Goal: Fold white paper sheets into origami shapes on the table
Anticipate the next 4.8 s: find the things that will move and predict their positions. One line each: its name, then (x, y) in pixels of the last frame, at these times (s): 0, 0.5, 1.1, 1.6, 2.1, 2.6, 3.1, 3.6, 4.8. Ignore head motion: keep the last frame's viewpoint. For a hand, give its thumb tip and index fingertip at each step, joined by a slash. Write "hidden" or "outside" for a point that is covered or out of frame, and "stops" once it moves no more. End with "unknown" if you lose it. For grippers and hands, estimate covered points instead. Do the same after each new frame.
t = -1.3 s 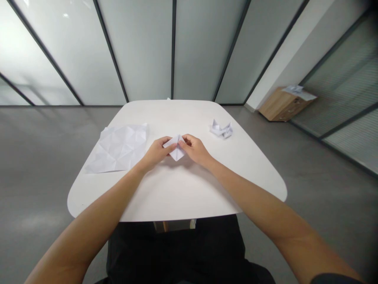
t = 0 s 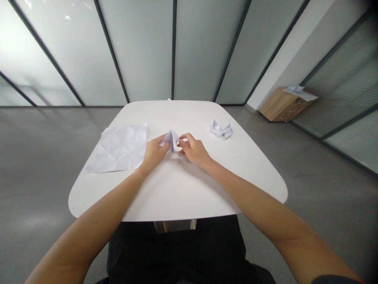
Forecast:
white creased origami paper: (171, 141) (176, 141) (177, 139) (177, 146) (179, 149) (179, 148) (182, 144) (173, 143) (173, 145)
left hand: (170, 143)/(174, 137) (170, 144)/(173, 137) (173, 143)/(173, 133) (171, 138)/(174, 144) (173, 152)/(175, 146) (176, 148)/(175, 144) (179, 145)/(177, 144) (171, 135)/(170, 139) (171, 147)/(173, 138)
right hand: (178, 142)/(179, 140) (181, 144)/(177, 137) (182, 142)/(179, 132) (181, 140)/(181, 144) (187, 136)/(186, 139) (190, 134)/(189, 137) (194, 130)/(193, 133) (176, 155)/(173, 137) (183, 146)/(176, 135)

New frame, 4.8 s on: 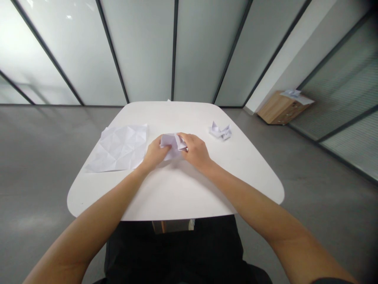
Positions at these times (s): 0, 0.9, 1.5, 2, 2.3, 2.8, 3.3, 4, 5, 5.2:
white creased origami paper: (172, 145) (177, 140) (175, 140) (177, 139) (174, 140) (172, 135) (173, 137) (179, 139) (184, 144) (178, 145)
left hand: (171, 147)/(173, 139) (173, 144)/(171, 133) (166, 135)/(169, 135) (167, 138)/(169, 135) (164, 134)/(167, 135) (163, 137)/(162, 133) (168, 142)/(171, 134) (173, 144)/(177, 135) (180, 152)/(181, 141) (173, 149)/(178, 145)
right hand: (182, 147)/(176, 136) (188, 142)/(185, 134) (188, 147)/(187, 139) (191, 144)/(190, 139) (188, 148)/(189, 146) (193, 135)/(190, 134) (182, 144)/(183, 130) (185, 141)/(188, 139) (182, 148)/(181, 141) (186, 146)/(182, 142)

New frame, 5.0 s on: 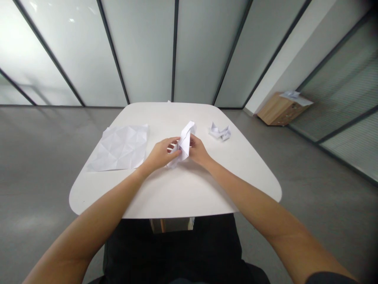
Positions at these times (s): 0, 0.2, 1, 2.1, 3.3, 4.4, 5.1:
white creased origami paper: (184, 144) (177, 145) (178, 144) (180, 143) (178, 137) (177, 130) (174, 137)
left hand: (179, 152)/(181, 141) (173, 149)/(177, 145) (167, 145)/(170, 141) (178, 149)/(181, 140) (167, 137)/(167, 125) (153, 126)/(157, 134) (144, 124)/(141, 134)
right hand: (182, 148)/(180, 141) (185, 146)/(181, 142) (195, 140)/(196, 138) (189, 138)/(188, 131) (192, 139)/(189, 131) (200, 127)/(200, 124) (200, 127)/(201, 124)

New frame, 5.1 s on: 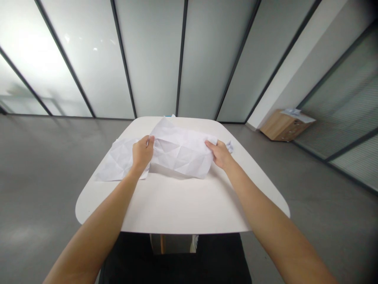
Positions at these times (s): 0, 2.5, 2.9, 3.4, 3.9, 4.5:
white creased origami paper: (179, 151) (128, 157) (130, 160) (130, 157) (130, 155) (127, 156)
white origami paper boat: (218, 146) (218, 146) (218, 146) (218, 146) (213, 142) (187, 148)
left hand: (152, 138)/(149, 147) (125, 164)/(129, 155) (124, 166)/(127, 157) (127, 173)/(128, 157) (135, 164)/(135, 153) (185, 149)/(183, 147)
right hand: (204, 142)/(204, 139) (129, 158)/(124, 158) (123, 156)/(120, 151) (148, 140)/(147, 134) (210, 142)/(211, 142) (191, 149)/(191, 149)

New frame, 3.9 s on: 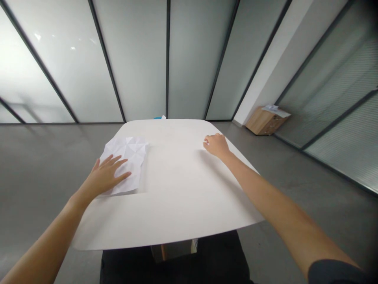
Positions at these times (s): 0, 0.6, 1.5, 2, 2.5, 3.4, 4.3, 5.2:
white origami paper boat: (206, 142) (182, 151) (176, 155) (178, 155) (178, 157) (181, 156) (178, 159) (182, 158)
left hand: (130, 173)/(128, 160) (180, 153)/(178, 150) (179, 155)/(177, 154) (172, 151)/(171, 151) (176, 160)/(177, 159) (182, 163)/(178, 152) (169, 161)/(179, 150) (177, 158)/(179, 154)
right hand: (204, 143)/(204, 142) (186, 152)/(186, 151) (181, 157)/(181, 155) (184, 161)/(184, 151) (184, 157)/(182, 155) (185, 154)/(188, 150) (181, 156)/(181, 156) (186, 154)/(182, 157)

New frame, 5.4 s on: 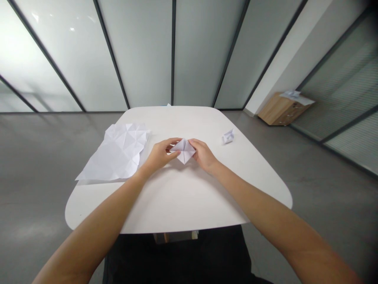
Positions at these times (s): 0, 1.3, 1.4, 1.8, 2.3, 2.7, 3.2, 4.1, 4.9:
white origami paper boat: (184, 151) (180, 145) (181, 146) (181, 148) (183, 149) (180, 141) (185, 131) (182, 137) (179, 139)
left hand: (179, 152)/(181, 141) (176, 145)/(174, 133) (176, 145)/(174, 133) (177, 148)/(177, 140) (179, 147)/(180, 142) (167, 137)/(165, 138) (159, 132)/(159, 133) (177, 144)/(176, 135) (176, 148)/(175, 138)
right hand: (188, 141)/(186, 145) (182, 149)/(182, 149) (181, 149)/(182, 149) (184, 146)/(183, 146) (187, 144)/(187, 144) (193, 139)/(196, 140) (193, 141)/(197, 138) (186, 149)/(185, 144) (183, 147)/(182, 144)

